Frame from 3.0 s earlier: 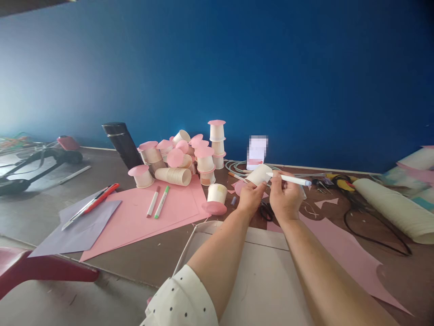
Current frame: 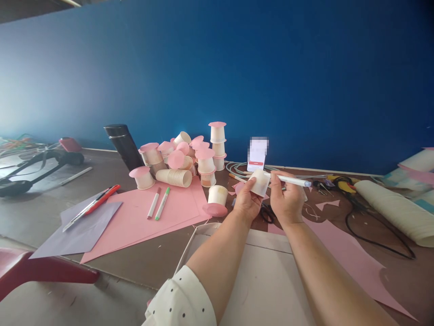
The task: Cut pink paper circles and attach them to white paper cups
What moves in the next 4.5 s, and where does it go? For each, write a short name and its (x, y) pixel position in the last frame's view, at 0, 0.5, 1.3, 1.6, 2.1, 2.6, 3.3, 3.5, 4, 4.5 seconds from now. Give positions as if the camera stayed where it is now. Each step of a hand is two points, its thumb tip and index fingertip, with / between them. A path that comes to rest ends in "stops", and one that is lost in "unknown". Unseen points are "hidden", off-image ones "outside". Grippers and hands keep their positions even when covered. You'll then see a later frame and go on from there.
white marker with pale blue end: (290, 179) (288, 179) (288, 180) (288, 179) (288, 179) (288, 180) (286, 180) (284, 180) (281, 181) (280, 180)

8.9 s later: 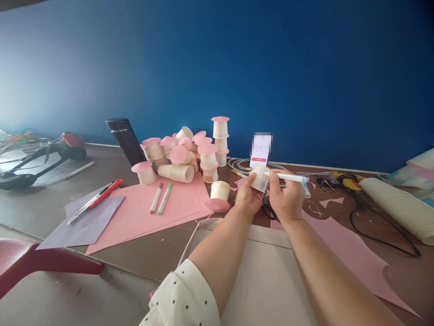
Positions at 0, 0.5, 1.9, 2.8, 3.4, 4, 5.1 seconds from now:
white paper cup: (260, 178) (260, 177) (261, 179) (261, 180) (260, 178) (269, 177) (258, 179)
white marker with pale blue end: (288, 177) (287, 176) (289, 177) (287, 177) (294, 180) (294, 185) hidden
left hand: (256, 174)/(255, 171) (254, 173)/(255, 171) (256, 174)/(256, 172) (256, 174)/(255, 172) (254, 173)/(255, 171) (261, 170)/(268, 169) (262, 176)/(258, 173)
right hand: (272, 173)/(270, 172) (273, 173)/(271, 172) (274, 173)/(272, 172) (272, 174)/(271, 173) (288, 172)/(286, 166) (282, 169)/(273, 169) unknown

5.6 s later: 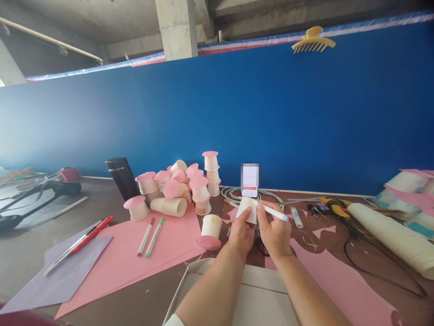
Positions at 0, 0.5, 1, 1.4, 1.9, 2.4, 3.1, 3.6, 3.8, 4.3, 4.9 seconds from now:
right hand: (260, 207)/(260, 204) (262, 206)/(262, 204) (262, 207)/(261, 207) (258, 208)/(258, 208) (261, 207)/(261, 207) (269, 204)/(268, 206) (267, 205)/(266, 206) (264, 206)/(265, 206) (264, 206)/(265, 207) (263, 206)/(264, 207) (260, 207)/(261, 208)

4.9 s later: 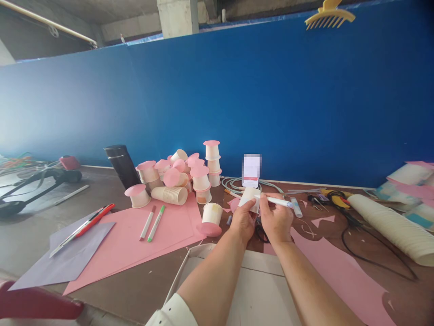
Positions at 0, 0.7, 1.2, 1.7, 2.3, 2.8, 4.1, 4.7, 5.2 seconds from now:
right hand: (262, 195)/(262, 196) (271, 191)/(270, 192) (270, 192)/(269, 192) stops

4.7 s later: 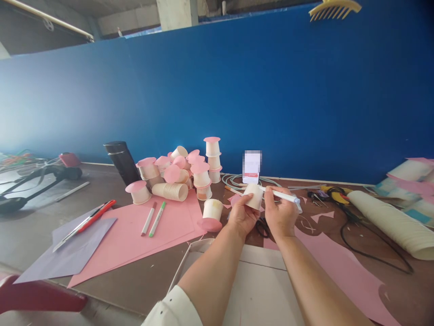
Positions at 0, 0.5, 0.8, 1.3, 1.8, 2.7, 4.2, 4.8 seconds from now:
right hand: (269, 188)/(268, 189) (268, 188)/(268, 189) (268, 188)/(268, 189) (268, 189)/(268, 190) (267, 190)/(266, 191) (263, 190)/(264, 192) (271, 185)/(266, 184) (280, 186)/(284, 180)

